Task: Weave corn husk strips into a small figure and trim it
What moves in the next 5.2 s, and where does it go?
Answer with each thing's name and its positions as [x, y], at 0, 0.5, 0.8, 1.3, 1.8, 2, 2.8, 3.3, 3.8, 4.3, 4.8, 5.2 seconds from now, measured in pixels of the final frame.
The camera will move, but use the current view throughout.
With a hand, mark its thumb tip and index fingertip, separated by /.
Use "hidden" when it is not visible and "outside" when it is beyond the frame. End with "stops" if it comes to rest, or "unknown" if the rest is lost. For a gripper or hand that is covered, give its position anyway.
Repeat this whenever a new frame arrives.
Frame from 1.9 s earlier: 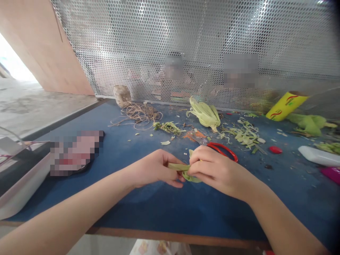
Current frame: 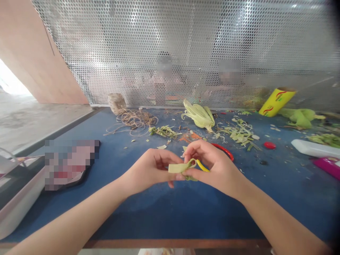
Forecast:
woven corn husk strip figure: [186, 169] [190, 166] [190, 167] [191, 166] [191, 165] [190, 165] [194, 166] [188, 163] [192, 151] [184, 156] [177, 154] [174, 150]
left hand: [187, 179]/[186, 170] [184, 174]/[173, 149] [185, 177]/[176, 141] [184, 173]/[175, 136] [183, 172]/[176, 138] [183, 169]/[174, 138] [182, 171]/[176, 129] [183, 165]/[171, 132] [180, 159]/[172, 134] [181, 163]/[181, 148] [183, 162]/[183, 153] [179, 152]/[178, 151]
right hand: [185, 174]/[187, 161] [184, 179]/[181, 168] [185, 176]/[181, 168] [185, 172]/[184, 167] [184, 173]/[183, 167] [187, 169]/[181, 166] [190, 172]/[185, 165] [185, 170]/[180, 164] [188, 159]/[190, 156] [188, 154]/[181, 153] [185, 160]/[180, 150] [185, 156]/[190, 148]

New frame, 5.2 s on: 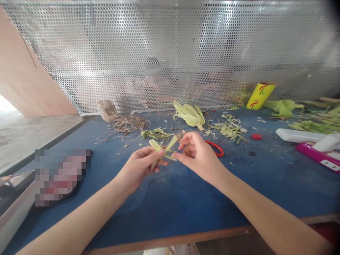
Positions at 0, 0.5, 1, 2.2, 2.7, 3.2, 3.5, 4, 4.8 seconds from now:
woven corn husk strip figure: [164, 152] [163, 153] [167, 157] [168, 162] [169, 158] [170, 160] [173, 155] [175, 154] [166, 158]
left hand: [167, 153]/[168, 152] [168, 155]/[164, 154] [168, 153]/[168, 161] [167, 155]/[172, 165] [163, 152]/[165, 169] [158, 148]/[155, 167] [172, 167]/[169, 172] [172, 168]/[168, 175] [173, 163]/[172, 160]
right hand: [174, 157]/[179, 148] [173, 163]/[178, 168] [170, 156]/[170, 155] [171, 157]/[172, 155] [170, 163]/[164, 158] [167, 161]/[169, 162] [168, 161]/[170, 154] [170, 161]/[172, 156] [170, 157]/[161, 152]

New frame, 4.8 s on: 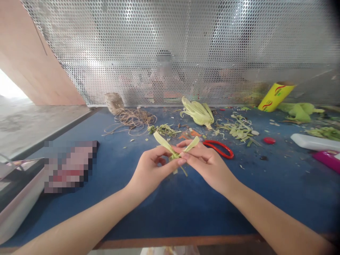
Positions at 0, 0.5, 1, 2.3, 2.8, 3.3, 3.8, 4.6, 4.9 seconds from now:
woven corn husk strip figure: [177, 155] [177, 156] [185, 158] [187, 154] [181, 159] [183, 157] [181, 158] stops
left hand: [184, 162]/[182, 158] [181, 162]/[181, 165] [179, 151]/[187, 165] [175, 161]/[176, 166] [176, 152]/[174, 160] [185, 165]/[180, 163] [184, 168]/[174, 172] [185, 165]/[180, 142] [186, 167]/[189, 162]
right hand: [182, 155]/[172, 149] [190, 150]/[180, 146] [192, 145]/[182, 143] [182, 154]/[183, 156] [179, 165]/[179, 164] [180, 158]/[180, 158] [180, 160]/[182, 161] [185, 158]/[182, 162] [190, 154]/[186, 157]

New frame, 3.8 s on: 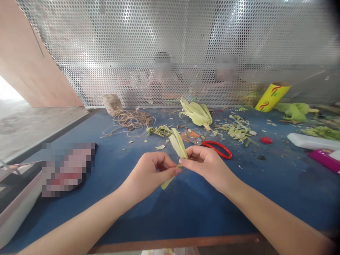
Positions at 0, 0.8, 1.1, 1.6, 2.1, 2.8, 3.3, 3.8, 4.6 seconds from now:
woven corn husk strip figure: [180, 160] [178, 160] [180, 161] [175, 161] [173, 159] [169, 160] [176, 164] [182, 161] [183, 158]
left hand: [183, 170]/[173, 174] [184, 166]/[179, 144] [185, 169]/[188, 163] [183, 165]/[183, 164] [183, 163]/[182, 159] [177, 160]/[174, 159] [184, 172]/[175, 145] [176, 156]/[174, 160] [189, 175]/[182, 160]
right hand: [179, 162]/[181, 163] [184, 160]/[181, 164] [189, 155]/[185, 158] [184, 158]/[183, 161] [180, 162]/[180, 155] [187, 162]/[187, 166] [182, 167]/[176, 152] [183, 164]/[181, 164] [183, 161]/[183, 160]

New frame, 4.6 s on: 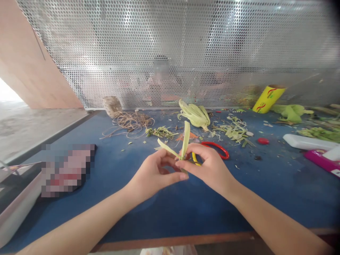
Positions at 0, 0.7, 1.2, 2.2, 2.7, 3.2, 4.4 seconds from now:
woven corn husk strip figure: [180, 157] [179, 162] [177, 159] [171, 166] [176, 166] [177, 165] [180, 163]
left hand: [186, 173]/[180, 160] [178, 169]/[177, 169] [178, 163]/[176, 162] [178, 168]/[177, 168] [182, 172]/[180, 175] [183, 175]/[181, 168] [179, 167]/[176, 152]
right hand: [180, 160]/[181, 160] [181, 165]/[180, 167] [182, 163]/[177, 155] [185, 165]/[179, 157] [180, 161]/[180, 164] [183, 154]/[182, 156] [177, 165]/[179, 166]

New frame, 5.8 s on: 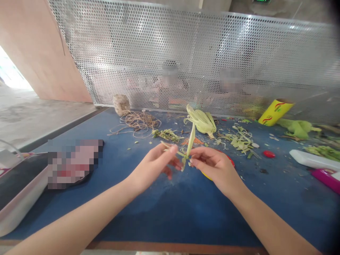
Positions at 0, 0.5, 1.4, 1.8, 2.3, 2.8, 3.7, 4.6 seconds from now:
woven corn husk strip figure: [185, 156] [185, 162] [177, 158] [179, 161] [179, 161] [179, 159] [180, 160] [183, 162]
left hand: [180, 148]/[181, 152] [189, 166]/[182, 159] [183, 157]/[182, 158] [184, 160]/[184, 160] [184, 163]/[181, 160] [183, 162]/[180, 160] [186, 166]/[184, 160] [188, 170]/[185, 166]
right hand: [191, 161]/[187, 157] [187, 164]/[184, 162] [187, 169]/[179, 158] [186, 174]/[182, 180] [184, 179]/[178, 180] [190, 162]/[186, 164] [193, 167]/[184, 164] [188, 169]/[189, 170]

